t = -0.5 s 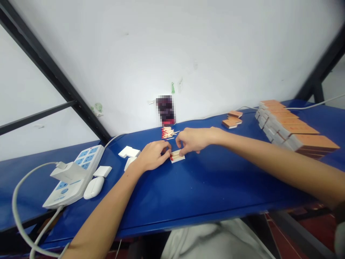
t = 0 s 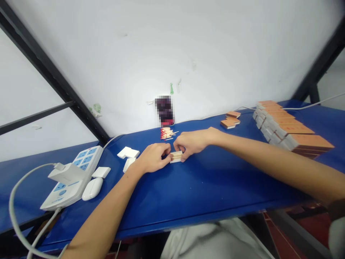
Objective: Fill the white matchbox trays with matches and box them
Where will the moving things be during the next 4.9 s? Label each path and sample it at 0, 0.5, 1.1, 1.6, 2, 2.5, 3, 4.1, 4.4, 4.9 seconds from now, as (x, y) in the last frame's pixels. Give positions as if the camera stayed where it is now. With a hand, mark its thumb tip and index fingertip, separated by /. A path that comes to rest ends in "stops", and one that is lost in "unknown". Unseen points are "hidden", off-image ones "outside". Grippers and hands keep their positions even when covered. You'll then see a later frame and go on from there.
left hand: (172, 156)/(167, 157) (171, 151)/(171, 154) (173, 153)/(175, 152) (160, 146)/(164, 144) (163, 146)/(165, 140) (165, 146)/(163, 138) (165, 147)/(165, 142) (165, 147)/(166, 143) (164, 146)/(162, 143) (160, 145)/(162, 141)
right hand: (181, 165)/(182, 155) (177, 155)/(182, 152) (177, 152)/(181, 152) (175, 158)/(178, 155) (171, 146)/(176, 148) (175, 142)/(169, 140) (176, 141)/(169, 133) (170, 135)/(169, 135) (172, 134)/(171, 133) (168, 136)/(169, 137)

